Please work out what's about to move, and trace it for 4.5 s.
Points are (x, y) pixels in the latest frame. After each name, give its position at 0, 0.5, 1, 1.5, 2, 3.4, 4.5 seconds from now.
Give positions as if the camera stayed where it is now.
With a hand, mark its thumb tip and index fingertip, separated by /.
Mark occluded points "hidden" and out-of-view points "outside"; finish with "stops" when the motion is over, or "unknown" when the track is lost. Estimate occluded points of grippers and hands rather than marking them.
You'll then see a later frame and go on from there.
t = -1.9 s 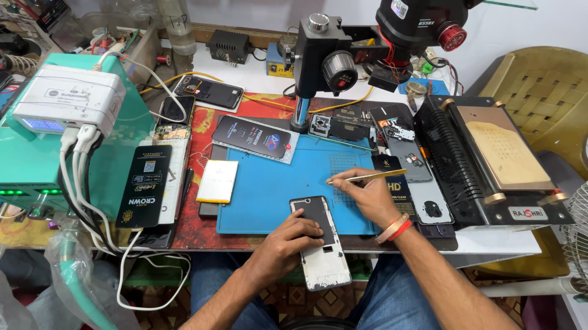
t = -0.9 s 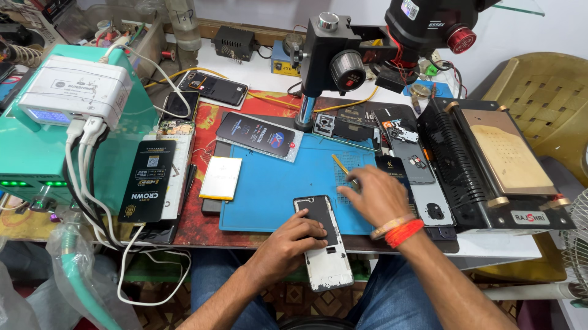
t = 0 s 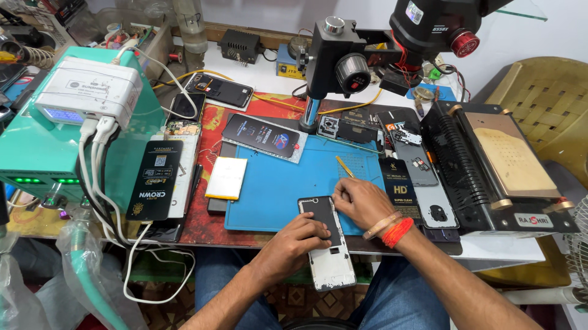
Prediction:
right hand: (334, 197)/(342, 197) (354, 189)/(360, 191) (327, 199)/(340, 200) (337, 206)/(348, 208) (348, 221)/(356, 218) (364, 224)/(373, 228) (360, 212)/(370, 217)

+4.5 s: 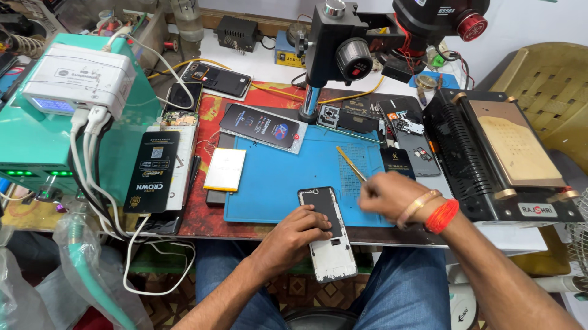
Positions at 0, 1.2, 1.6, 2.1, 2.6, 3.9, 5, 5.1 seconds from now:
gold-handled metal tweezers: (354, 166) (354, 166) (354, 166) (354, 166) (354, 166) (381, 190) stops
right hand: (361, 203)/(371, 207) (331, 193)/(334, 187) (329, 190)/(327, 187) (330, 192)/(325, 187) (348, 182)/(365, 179) (359, 198)/(356, 194) stops

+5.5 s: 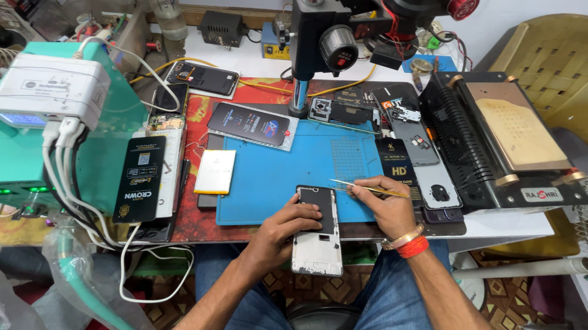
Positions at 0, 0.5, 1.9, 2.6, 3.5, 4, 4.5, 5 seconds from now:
gold-handled metal tweezers: (370, 189) (371, 189) (378, 176) (383, 179) (378, 206) (380, 216) stops
left hand: (310, 239)/(319, 228) (312, 242)/(319, 229) (311, 244)/(321, 233) (307, 250)/(327, 236) (292, 241)/(319, 230) stops
right hand: (355, 189)/(353, 185) (358, 187)/(357, 184) (374, 172)/(369, 173) (360, 184)/(358, 175) (353, 204)/(351, 195) (358, 214)/(357, 206) (360, 214)/(360, 206) (356, 214)/(355, 208)

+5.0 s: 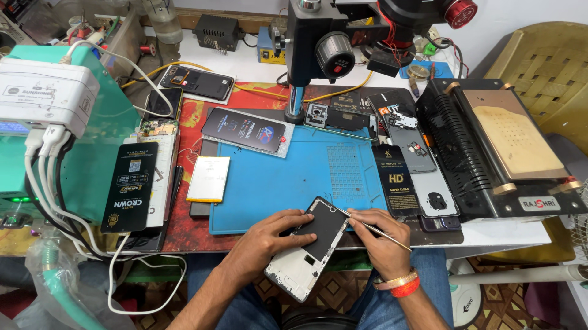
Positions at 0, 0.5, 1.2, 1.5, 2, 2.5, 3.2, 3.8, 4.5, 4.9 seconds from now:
gold-handled metal tweezers: (377, 230) (378, 226) (399, 212) (364, 198) (333, 202) (340, 194) (376, 171) (371, 218) (367, 219) (365, 221)
right hand: (352, 221)/(351, 215) (352, 219)/(351, 213) (378, 199)/(371, 204) (348, 210)/(351, 204) (338, 207)/(347, 203) (345, 208)/(353, 203) (364, 165)/(359, 178) (344, 210)/(346, 200) (340, 210)/(341, 204) (340, 210)/(341, 205)

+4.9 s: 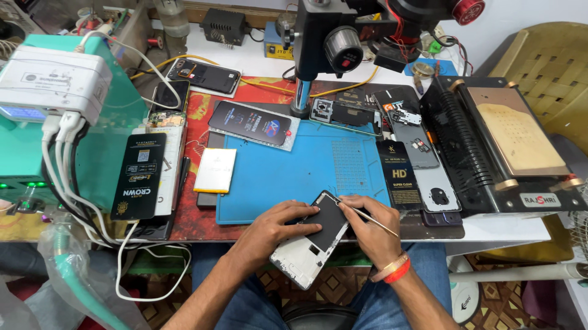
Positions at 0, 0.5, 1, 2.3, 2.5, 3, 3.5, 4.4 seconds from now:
phone frame with black and silver panel: (311, 239) (307, 238) (305, 223) (315, 207) (315, 207) (319, 208) (316, 212) (316, 215)
gold-handled metal tweezers: (367, 216) (357, 211) (360, 192) (387, 203) (393, 204) (379, 203) (391, 177) (325, 181)
left hand: (295, 240)/(319, 228) (278, 224)/(300, 205) (303, 254)/(329, 222) (305, 227)/(303, 212) (307, 229)/(304, 216) (308, 229)/(304, 215) (307, 236)/(304, 222) (300, 238)/(306, 226)
right hand: (343, 205)/(344, 200) (335, 202)/(338, 197) (335, 193)/(337, 190) (360, 206)/(351, 197) (365, 207)/(356, 199) (363, 209)/(355, 202) (367, 189)/(359, 186) (321, 195)/(325, 189)

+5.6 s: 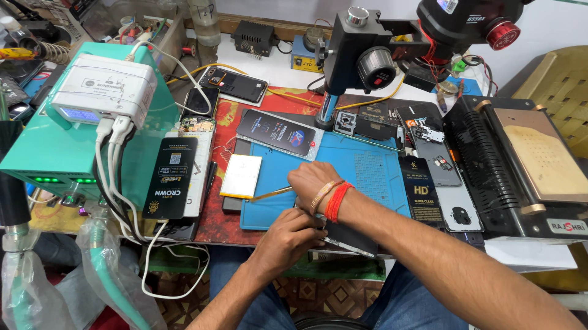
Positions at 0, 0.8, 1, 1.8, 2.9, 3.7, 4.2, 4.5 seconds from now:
phone frame with black and silver panel: (335, 233) (335, 233) (334, 228) (333, 223) stops
gold-handled metal tweezers: (282, 191) (285, 187) (293, 185) (405, 176) (416, 220) (417, 226) stops
right hand: (306, 195)/(307, 189) (305, 195)/(310, 191) (310, 196)/(317, 190) (392, 181)/(383, 208) (388, 219)/(387, 216) stops

